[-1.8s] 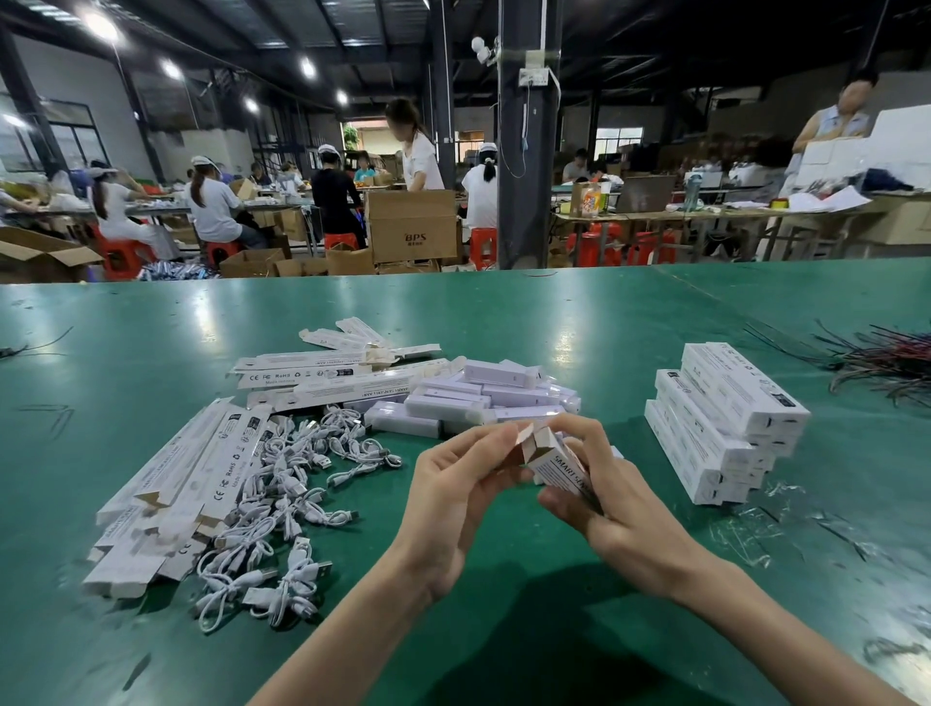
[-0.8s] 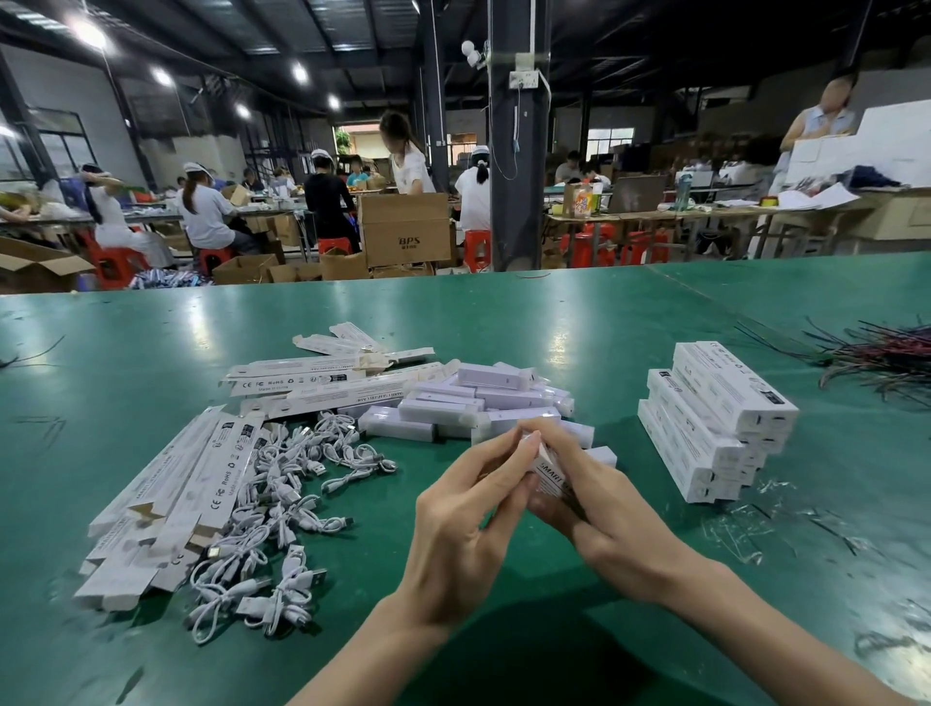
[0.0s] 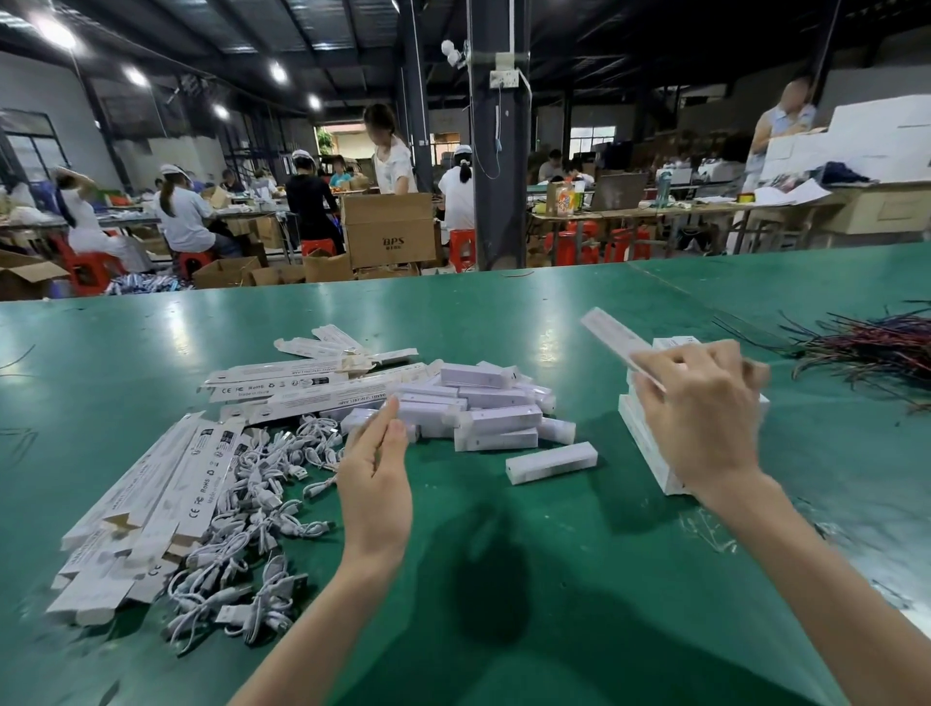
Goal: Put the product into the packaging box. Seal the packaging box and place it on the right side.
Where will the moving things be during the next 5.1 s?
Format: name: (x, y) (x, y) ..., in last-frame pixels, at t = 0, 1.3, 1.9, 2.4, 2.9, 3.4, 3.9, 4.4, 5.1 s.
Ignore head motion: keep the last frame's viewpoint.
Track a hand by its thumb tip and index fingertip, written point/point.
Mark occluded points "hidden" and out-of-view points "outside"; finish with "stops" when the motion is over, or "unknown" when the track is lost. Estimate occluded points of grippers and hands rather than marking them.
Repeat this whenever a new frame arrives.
white printed packaging box: (647, 361) (671, 385) stops
white printed packaging box: (205, 483) (198, 471) (242, 358) (466, 458) (500, 489) (515, 436) (541, 449) (563, 497) (588, 531)
left hand: (396, 420)/(394, 393) (210, 497)/(171, 477) (257, 397)/(242, 388) (498, 473)/(488, 484) (515, 504)/(533, 499) (517, 486)/(519, 449) (502, 464)/(489, 390) (503, 456)/(512, 413) (512, 465)/(504, 456)
right hand: (648, 382)/(641, 366) (603, 425)/(597, 418) (558, 444)/(547, 438) (507, 471)/(488, 465) (511, 470)/(492, 467) (539, 436)/(527, 409) (536, 441)/(568, 357) (538, 454)/(512, 404) (531, 493)/(517, 452)

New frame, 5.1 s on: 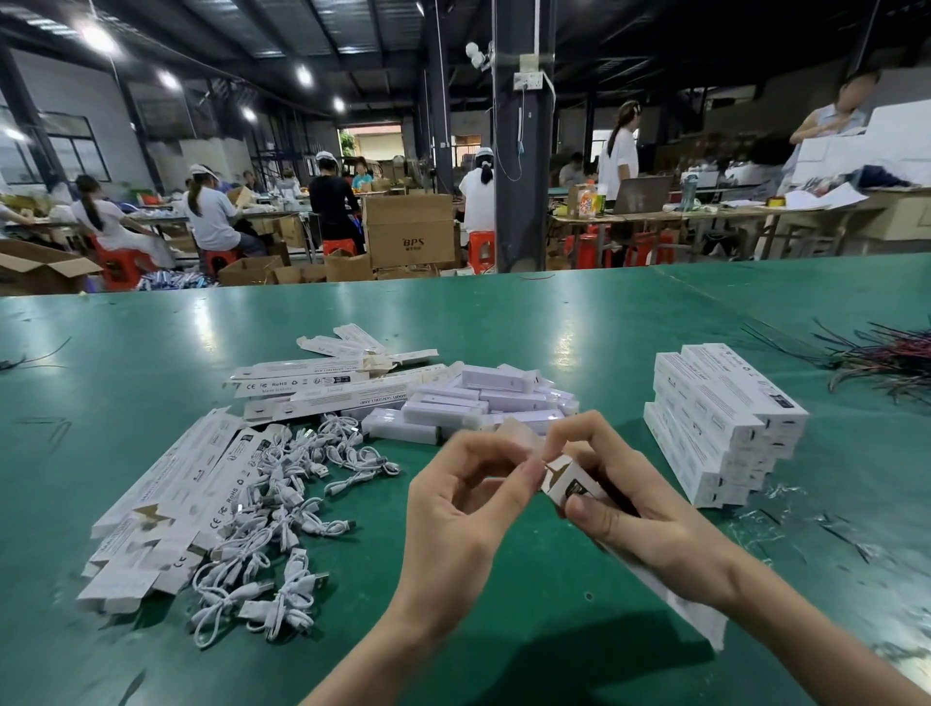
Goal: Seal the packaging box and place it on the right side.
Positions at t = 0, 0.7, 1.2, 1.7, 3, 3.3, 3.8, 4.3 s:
white printed packaging box: (628, 546) (636, 545) (636, 550) (633, 563) (644, 561) (645, 559) (601, 582) (544, 528)
left hand: (539, 471)/(531, 462) (534, 455)/(547, 446) (543, 479)/(548, 457) (544, 489)/(537, 488) (532, 488)/(539, 479) (539, 497)/(544, 487) (526, 476)/(524, 475) (557, 541)/(539, 439)
right hand: (559, 501)/(545, 458) (554, 494)/(553, 435) (547, 499)/(540, 445) (536, 505)/(523, 465) (536, 490)/(531, 454) (543, 496)/(531, 456) (522, 504)/(515, 454) (562, 459)/(564, 458)

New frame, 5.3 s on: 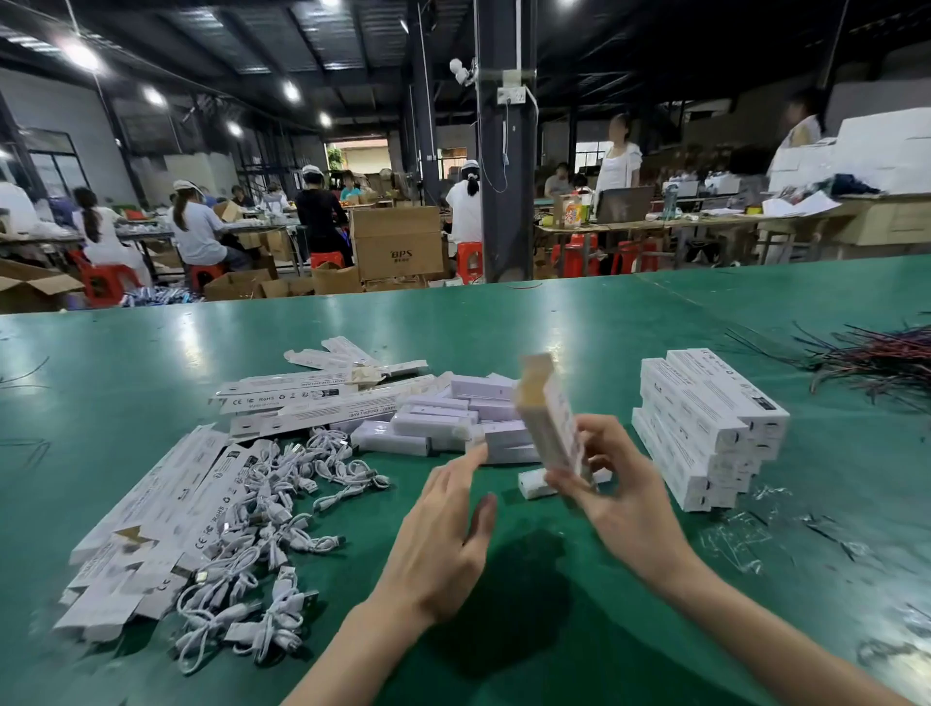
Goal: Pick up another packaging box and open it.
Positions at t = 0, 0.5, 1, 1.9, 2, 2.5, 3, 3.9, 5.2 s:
white printed packaging box: (553, 425) (575, 429) (591, 424) (589, 451) (577, 450) (575, 438) (569, 434) (564, 458) (555, 477)
wrapped white bar-shaped product: (557, 479) (556, 478) (484, 380) (506, 411) (511, 417) (531, 409) hidden hidden hidden
coiled white USB cable: (349, 489) (349, 489) (349, 489) (349, 489) (349, 489) (349, 489) (349, 489) (349, 489) (373, 474)
left hand: (497, 492)/(489, 434) (545, 480)/(540, 452) (429, 387)/(438, 372) (440, 418)/(487, 383) (473, 424)/(509, 395) (525, 423)/(529, 398) (528, 428)/(526, 391) (518, 475)/(563, 448) (386, 451)/(395, 458)
right hand: (541, 478)/(555, 435) (564, 471)/(578, 437) (582, 469)/(588, 411) (601, 475)/(572, 428) (601, 477)/(564, 430) (589, 477)/(566, 424) (576, 482)/(559, 425) (579, 489)/(545, 439) (538, 500)/(532, 461)

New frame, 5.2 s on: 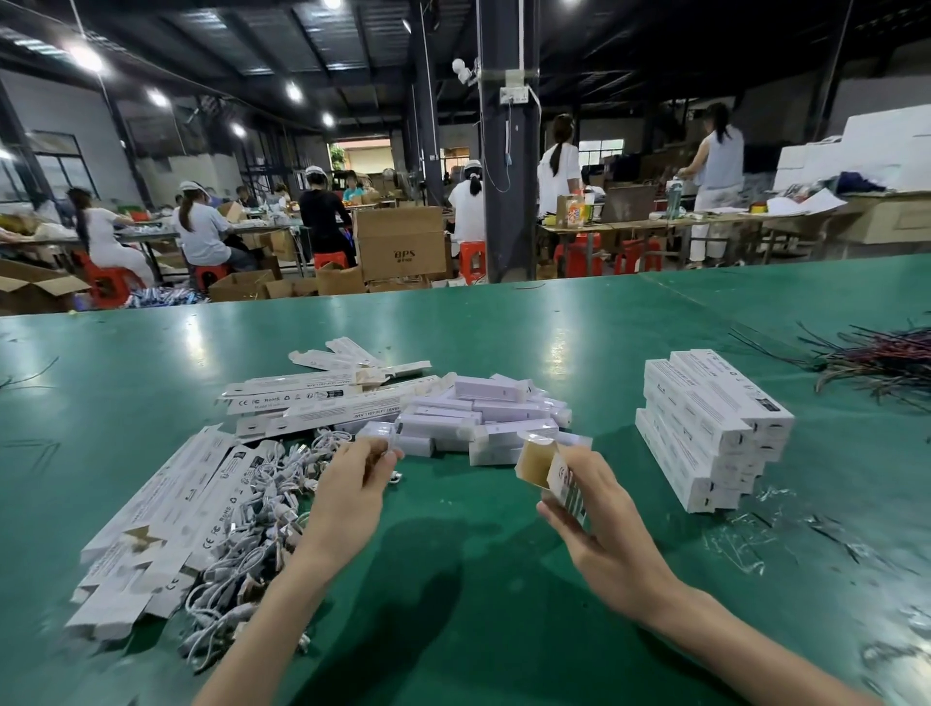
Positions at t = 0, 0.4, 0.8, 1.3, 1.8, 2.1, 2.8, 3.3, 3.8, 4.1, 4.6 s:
white printed packaging box: (559, 479) (562, 478) (562, 478) (566, 468) (553, 472) (550, 476) (545, 478) (550, 482) (549, 485) (542, 490) (538, 489)
coiled white USB cable: (378, 476) (423, 472) (427, 477) (460, 481) (490, 481) (487, 466) (492, 470) (504, 472) hidden hidden hidden
left hand: (391, 453)/(399, 459) (428, 472)/(431, 465) (438, 475)/(457, 460) (457, 459)/(488, 463) (503, 487)/(516, 461) (508, 486)/(495, 460) (491, 476)/(491, 465) (485, 491)/(511, 467) (490, 485)/(507, 474) (479, 491)/(492, 485) (487, 493)/(496, 478)
right hand: (541, 502)/(536, 463) (543, 501)/(537, 459) (543, 503)/(537, 457) (558, 493)/(545, 447) (557, 485)/(532, 451) (563, 493)/(531, 455) (576, 511)/(529, 458) (588, 517)/(536, 458) (584, 515)/(529, 466) (580, 513)/(520, 472) (577, 514)/(511, 462)

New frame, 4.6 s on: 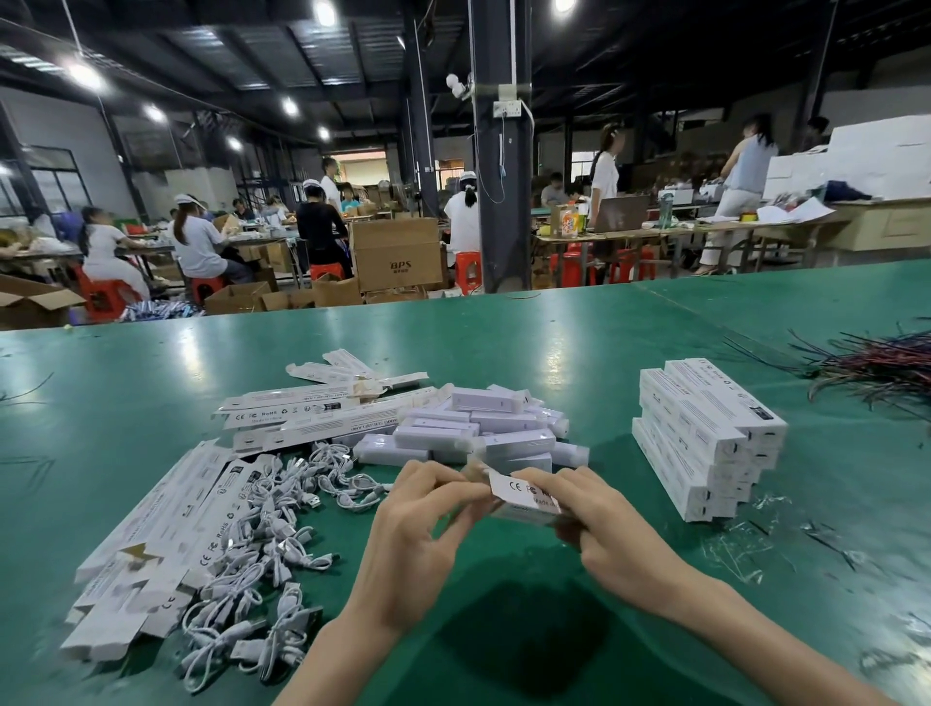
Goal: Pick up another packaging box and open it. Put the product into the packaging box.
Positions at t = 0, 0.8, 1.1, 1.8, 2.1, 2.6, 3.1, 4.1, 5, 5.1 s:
white printed packaging box: (535, 501) (547, 509) (549, 508) (577, 556) (593, 573) (601, 584) (601, 591) (486, 509) (739, 367) (732, 377)
left hand: (485, 505)/(494, 490) (489, 513)/(496, 500) (502, 517)/(500, 497) (506, 496)/(507, 467) (514, 497)/(521, 493) (505, 508)/(507, 499) (503, 520)/(508, 520) (409, 477)/(404, 477) (423, 484)/(441, 480) (434, 493)/(448, 489)
right hand: (575, 525)/(509, 474) (566, 527)/(505, 485) (572, 525)/(512, 485) (538, 539)/(506, 452) (522, 532)/(506, 475) (524, 539)/(518, 486) (518, 550)/(508, 489) (526, 544)/(501, 496) (740, 392)/(746, 351) (740, 406)/(738, 367)

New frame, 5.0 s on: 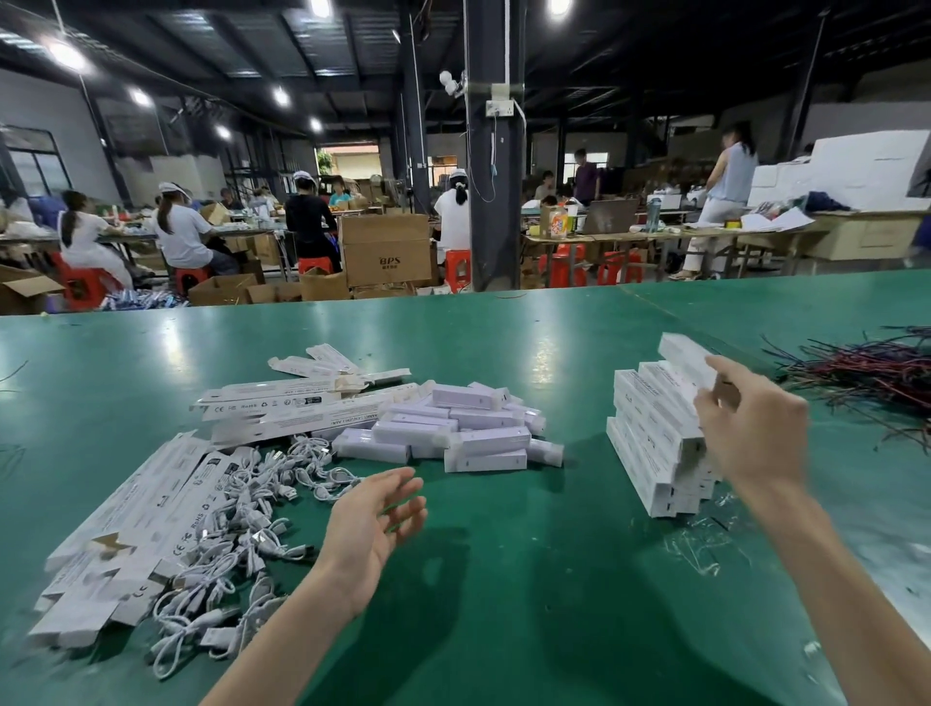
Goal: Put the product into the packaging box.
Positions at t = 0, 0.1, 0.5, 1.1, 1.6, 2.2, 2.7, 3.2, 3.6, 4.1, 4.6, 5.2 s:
white printed packaging box: (327, 412) (327, 412) (327, 412) (327, 412) (334, 407) (319, 399) (465, 436) (483, 486) (533, 446) (556, 530) (574, 586) (574, 590)
left hand: (399, 478)/(416, 474) (409, 487)/(422, 483) (434, 505)/(434, 471) (292, 427)/(306, 392) (299, 433)/(308, 395) (292, 414)/(291, 386) (432, 482)/(437, 462) (460, 515)/(461, 508) (511, 533)/(493, 457) (497, 513)/(484, 447) (478, 511)/(447, 484) (479, 510)/(487, 510)
right hand: (705, 393)/(712, 354) (705, 407)/(705, 370) (684, 395)/(703, 368) (525, 529)/(509, 504) (516, 533)/(505, 520) (514, 538)/(506, 529) (499, 501)/(497, 476) (485, 499)/(488, 479) (512, 469)/(530, 381) (511, 520)/(490, 440) (497, 531)/(490, 502) (490, 537)/(496, 497)

